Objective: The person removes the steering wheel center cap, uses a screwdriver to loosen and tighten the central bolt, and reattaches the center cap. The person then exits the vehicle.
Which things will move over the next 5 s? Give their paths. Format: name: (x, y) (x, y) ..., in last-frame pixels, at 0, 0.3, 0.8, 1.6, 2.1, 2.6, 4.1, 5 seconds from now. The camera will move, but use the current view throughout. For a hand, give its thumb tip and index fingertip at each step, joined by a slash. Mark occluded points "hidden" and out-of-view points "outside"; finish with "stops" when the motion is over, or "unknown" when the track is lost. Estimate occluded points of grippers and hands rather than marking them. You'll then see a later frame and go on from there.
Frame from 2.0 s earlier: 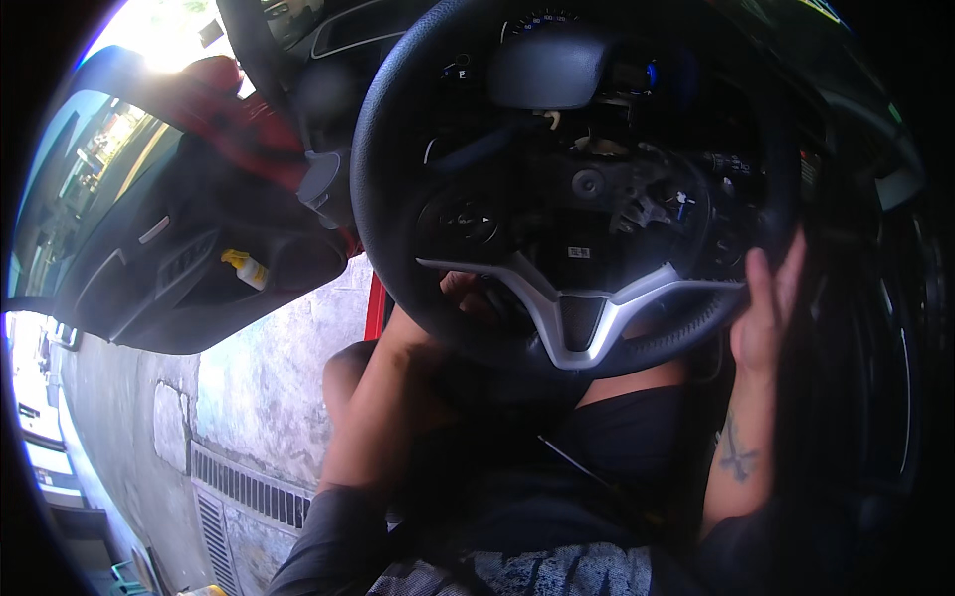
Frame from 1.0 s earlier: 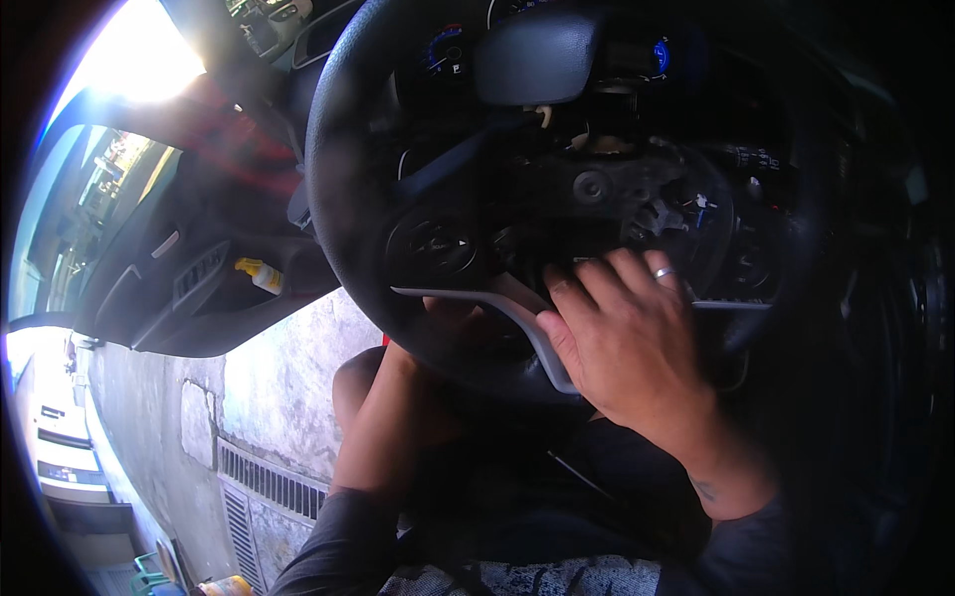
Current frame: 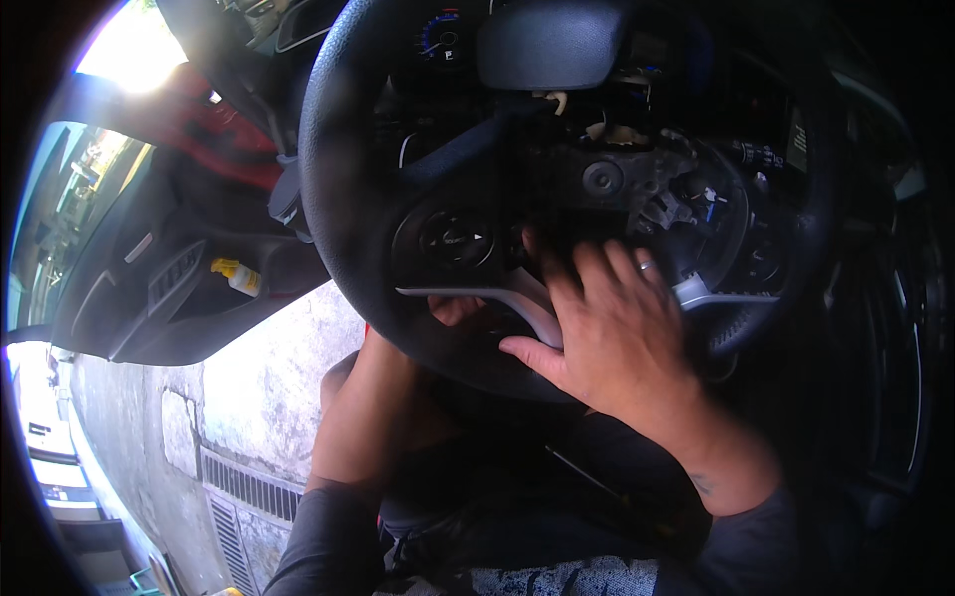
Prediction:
left hand: (436, 235)/(475, 221) (436, 241)/(470, 222) (440, 249)/(464, 223) (425, 288)/(359, 220) (438, 289)/(372, 229) (431, 272)/(378, 216) (688, 308)/(676, 250) (699, 305)/(679, 250)
right hand: (524, 346)/(544, 239) (527, 344)/(547, 237) (551, 364)/(577, 294) (510, 303)/(540, 261) (534, 331)/(562, 281) (661, 400)/(683, 382) (742, 286)/(762, 239) (757, 289)/(764, 256)

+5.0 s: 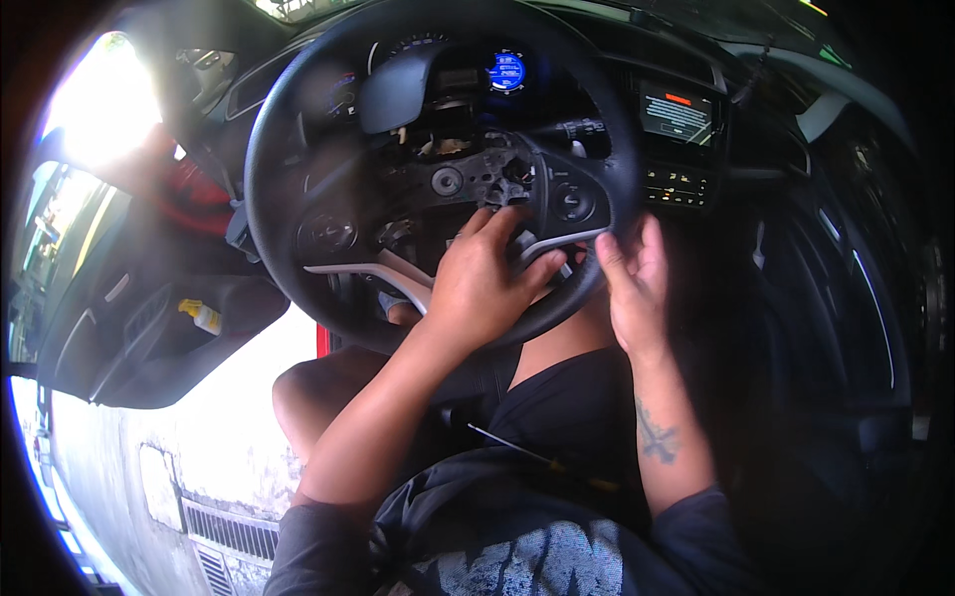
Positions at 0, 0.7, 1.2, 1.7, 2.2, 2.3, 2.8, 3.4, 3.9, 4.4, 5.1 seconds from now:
left hand: (550, 261)/(526, 222) (292, 320)/(289, 303) (361, 296)/(365, 283) (367, 312)/(374, 281) (359, 290)/(368, 263) (360, 277)/(369, 251) (371, 267)/(397, 243) (358, 256)/(406, 234) (348, 259)/(374, 223) (399, 282)/(406, 239) (401, 294)/(405, 250)
right hand: (599, 235)/(609, 209) (628, 225)/(611, 215) (634, 230)/(600, 236) (640, 227)/(609, 232) (636, 259)/(682, 233) (578, 313)/(628, 273) (398, 319)/(426, 249) (406, 310)/(422, 249) (410, 314)/(419, 238) (408, 313)/(412, 240) (412, 303)/(428, 249)

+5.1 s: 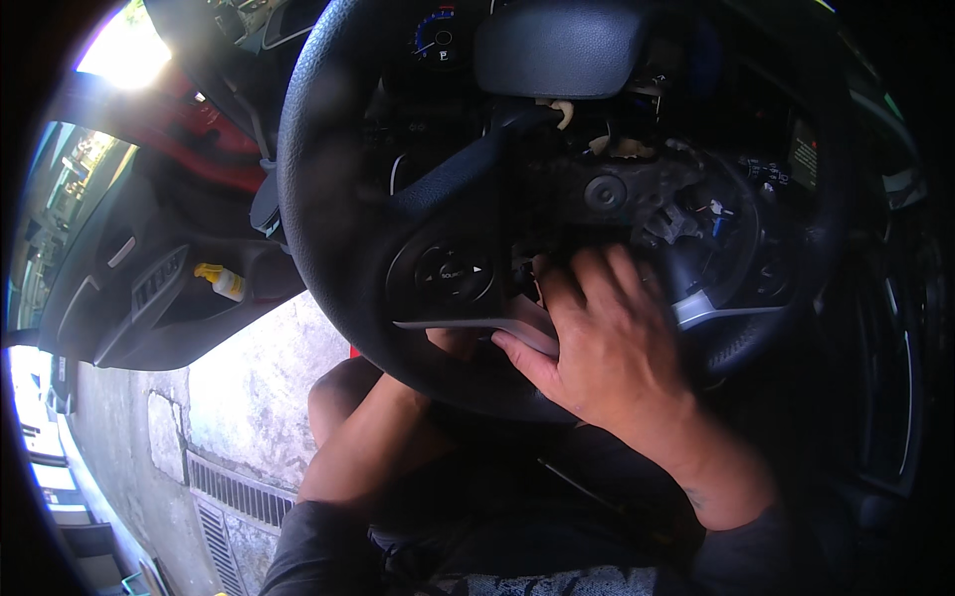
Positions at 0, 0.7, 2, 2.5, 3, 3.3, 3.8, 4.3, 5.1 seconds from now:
left hand: (499, 320)/(506, 258) (470, 323)/(468, 266) (471, 309)/(465, 242) (463, 295)/(459, 239) (383, 261)/(373, 217) (375, 258)/(364, 218) (381, 270)/(370, 231) (405, 285)/(393, 245) (646, 259)/(645, 225)
right hand: (518, 341)/(552, 272) (526, 349)/(548, 249) (531, 347)/(553, 243) (643, 450)/(684, 368) (815, 428)/(823, 411) (778, 454)/(785, 436) (743, 452)/(744, 438) (625, 526)/(629, 510) (797, 433)/(798, 421)

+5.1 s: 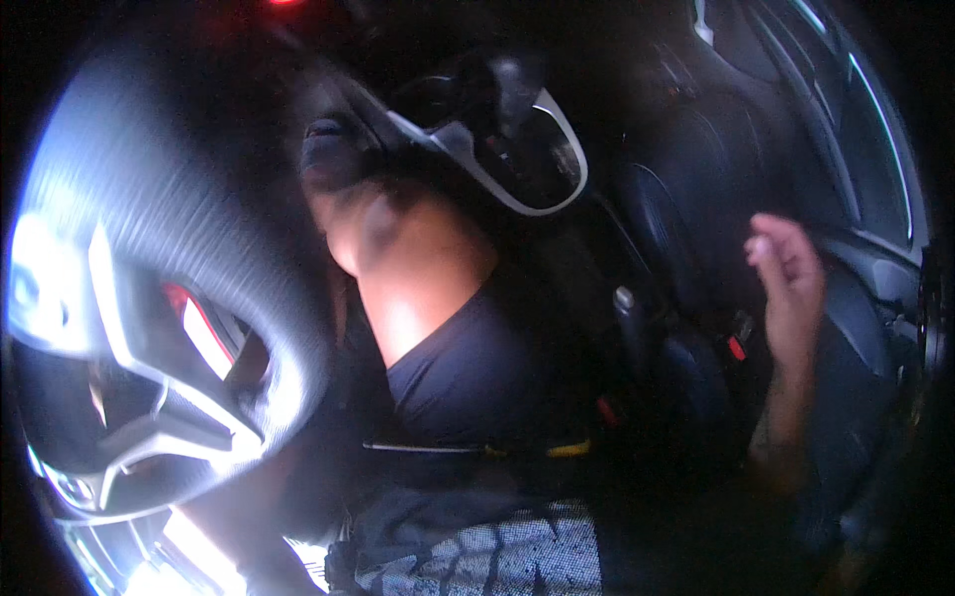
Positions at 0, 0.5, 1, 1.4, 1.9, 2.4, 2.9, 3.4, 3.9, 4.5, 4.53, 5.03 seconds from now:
yellow and black screwdriver: (483, 448) (483, 448) (483, 448) (483, 448) (512, 428) (544, 389) (532, 408) (515, 416) (512, 412) (520, 411) (519, 413) (500, 390)
left hand: (368, 127)/(353, 87) (439, 71)/(425, 49) (307, 164)/(291, 129) (227, 372)/(213, 332) (372, 390)/(346, 360) (288, 383)/(292, 367) (385, 376)/(386, 359) (327, 370)/(323, 348) (266, 357)/(262, 340) (260, 356)/(262, 345) (261, 356)/(263, 344) (189, 366)/(180, 322)
right hand: (743, 250)/(739, 228) (705, 243)/(698, 231) (691, 237)/(681, 228) (706, 231)/(700, 213) (546, 423)/(541, 402) (560, 404)/(561, 369) (551, 428)/(531, 424) (562, 427)/(548, 429) (557, 427)/(542, 426) (570, 413)/(548, 421) (568, 417)/(545, 426) (547, 422)/(521, 423)

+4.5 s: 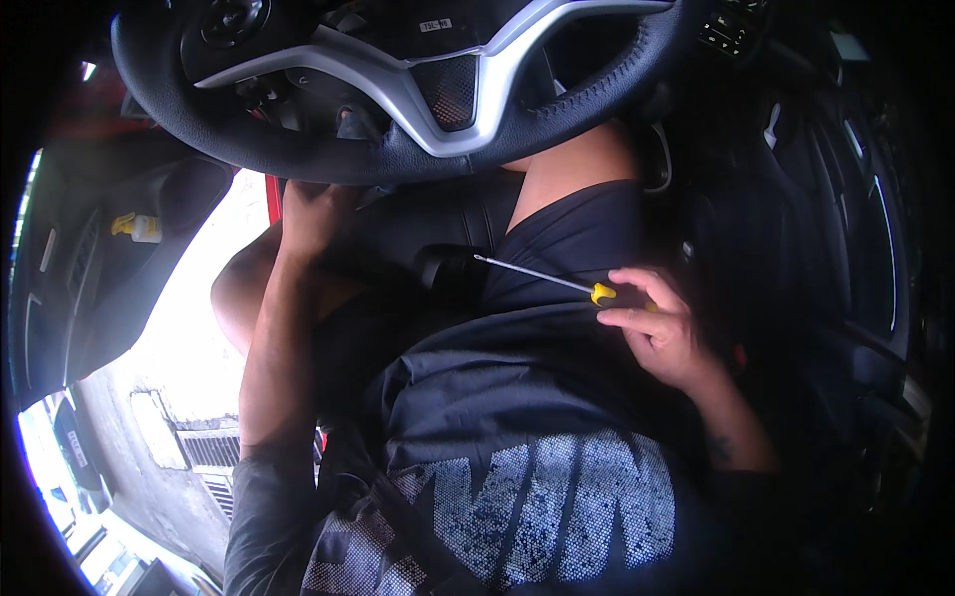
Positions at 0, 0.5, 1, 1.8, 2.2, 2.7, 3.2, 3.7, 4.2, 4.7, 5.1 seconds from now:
yellow and black screwdriver: (591, 291) (569, 279) (592, 284) (591, 300) (585, 309) stops
small silver screw: hidden hidden hidden hidden (642, 266) (606, 121) (591, 39) outside outside hidden hidden
left hand: (355, 163)/(357, 160) (318, 99)/(328, 74) (367, 65)/(369, 11) (370, 64)/(378, 20) (355, 70)/(367, 48) (337, 67)/(351, 36) (347, 61)/(360, 31) (338, 72)/(350, 61) (327, 77)/(347, 77) (340, 85)/(355, 86) (337, 83)/(352, 89)
right hand: (622, 321)/(606, 317) (593, 335)/(570, 326) (612, 316)/(595, 310) (632, 332)/(623, 329) (665, 257)/(659, 251) (605, 137)/(607, 99) (602, 60)/outside (518, 6)/outside outside (393, 5)/(397, 1) (393, 6)/(397, 8)

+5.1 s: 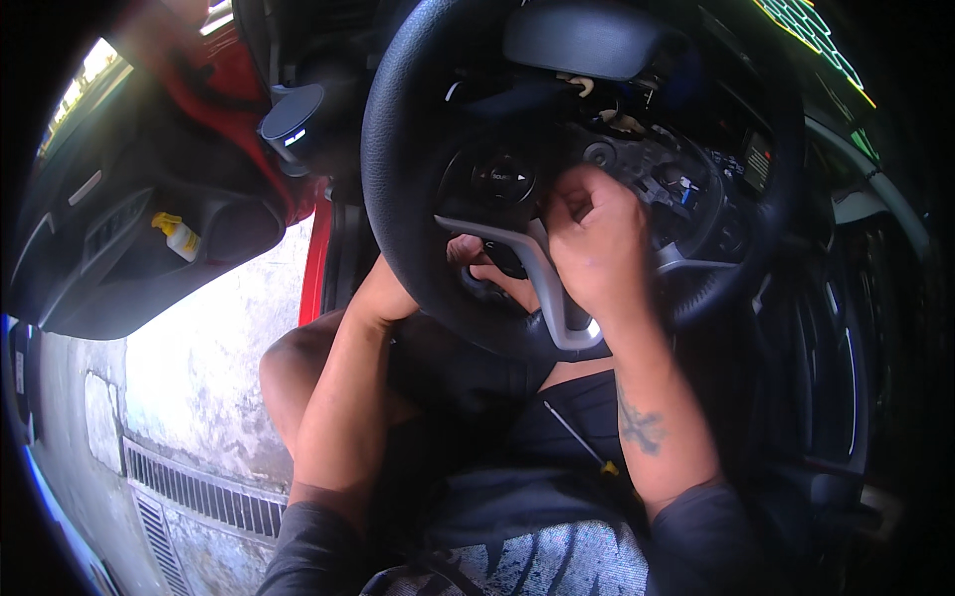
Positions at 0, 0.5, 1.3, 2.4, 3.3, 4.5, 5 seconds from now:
small silver screw: hidden hidden hidden (564, 195) (602, 217) hidden hidden
left hand: (478, 239)/(479, 244) (475, 238)/(477, 236) (477, 195)/(481, 188) (451, 204)/(453, 182) (445, 279)/(448, 242) (444, 273)/(447, 226) (446, 274)/(450, 223)
right hand: (553, 197)/(555, 200) (549, 197)/(550, 203) (551, 201)/(553, 194) (582, 201)/(576, 181) (612, 221)/(614, 208) (563, 205)/(561, 195) (563, 209)/(565, 205)

